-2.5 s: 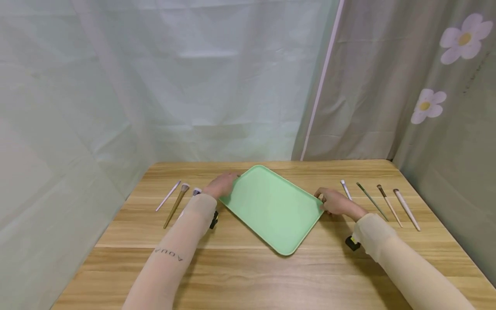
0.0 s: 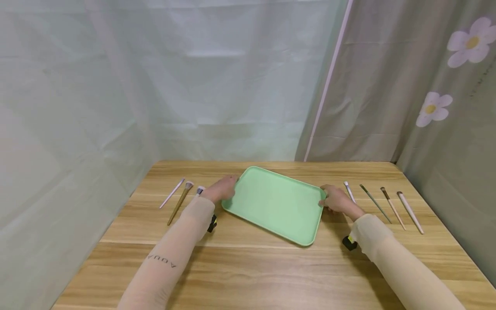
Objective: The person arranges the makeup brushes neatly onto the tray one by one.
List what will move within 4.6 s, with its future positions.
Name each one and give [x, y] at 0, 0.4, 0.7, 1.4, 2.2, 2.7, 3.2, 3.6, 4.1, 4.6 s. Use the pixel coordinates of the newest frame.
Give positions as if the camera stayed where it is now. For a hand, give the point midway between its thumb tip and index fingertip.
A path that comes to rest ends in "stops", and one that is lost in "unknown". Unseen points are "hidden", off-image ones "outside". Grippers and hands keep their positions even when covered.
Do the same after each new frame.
left hand: [227, 182] [227, 184] [226, 183] [230, 182] [226, 189] [223, 198] [223, 200] stops

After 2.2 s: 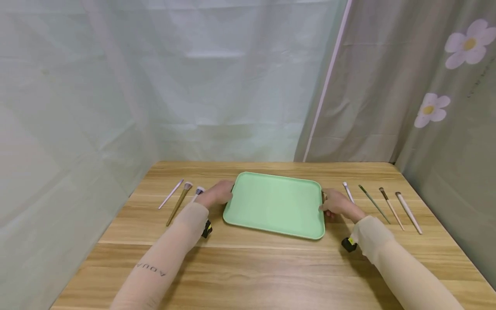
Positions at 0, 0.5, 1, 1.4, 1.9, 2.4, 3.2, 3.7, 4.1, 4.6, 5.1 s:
left hand: [226, 190] [222, 198] [222, 201] [222, 202] [223, 202] [223, 203] [223, 203] [225, 199] stops
right hand: [313, 199] [312, 197] [313, 195] [313, 194] [313, 193] [312, 195] [312, 195] [312, 195] [311, 196] [312, 195] [319, 191]

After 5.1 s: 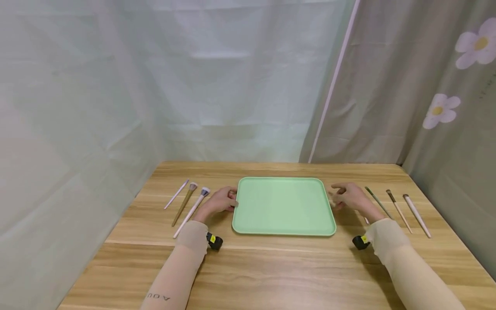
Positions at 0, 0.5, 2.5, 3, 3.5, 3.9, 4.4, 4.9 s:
slim white makeup brush: [367, 220] [367, 220] [361, 206] [360, 204] [351, 201] [343, 198] [329, 195] [314, 194]
right hand: [325, 192] [335, 190] [351, 199] [351, 198] unknown

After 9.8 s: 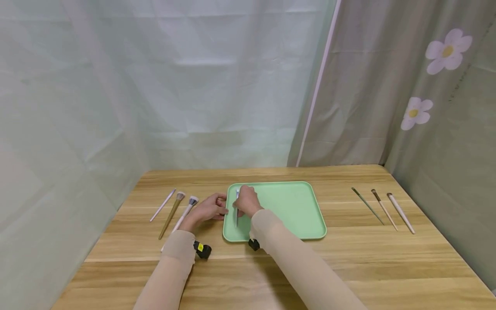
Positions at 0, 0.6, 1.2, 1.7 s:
right hand: [229, 201] [230, 203] [246, 190] [262, 185]

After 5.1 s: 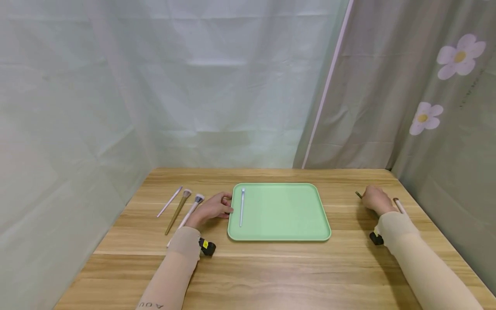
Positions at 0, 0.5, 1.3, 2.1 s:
thin green makeup brush: [370, 208] [368, 206] [347, 202] hidden
right hand: [360, 202] [355, 197] [331, 192] unknown

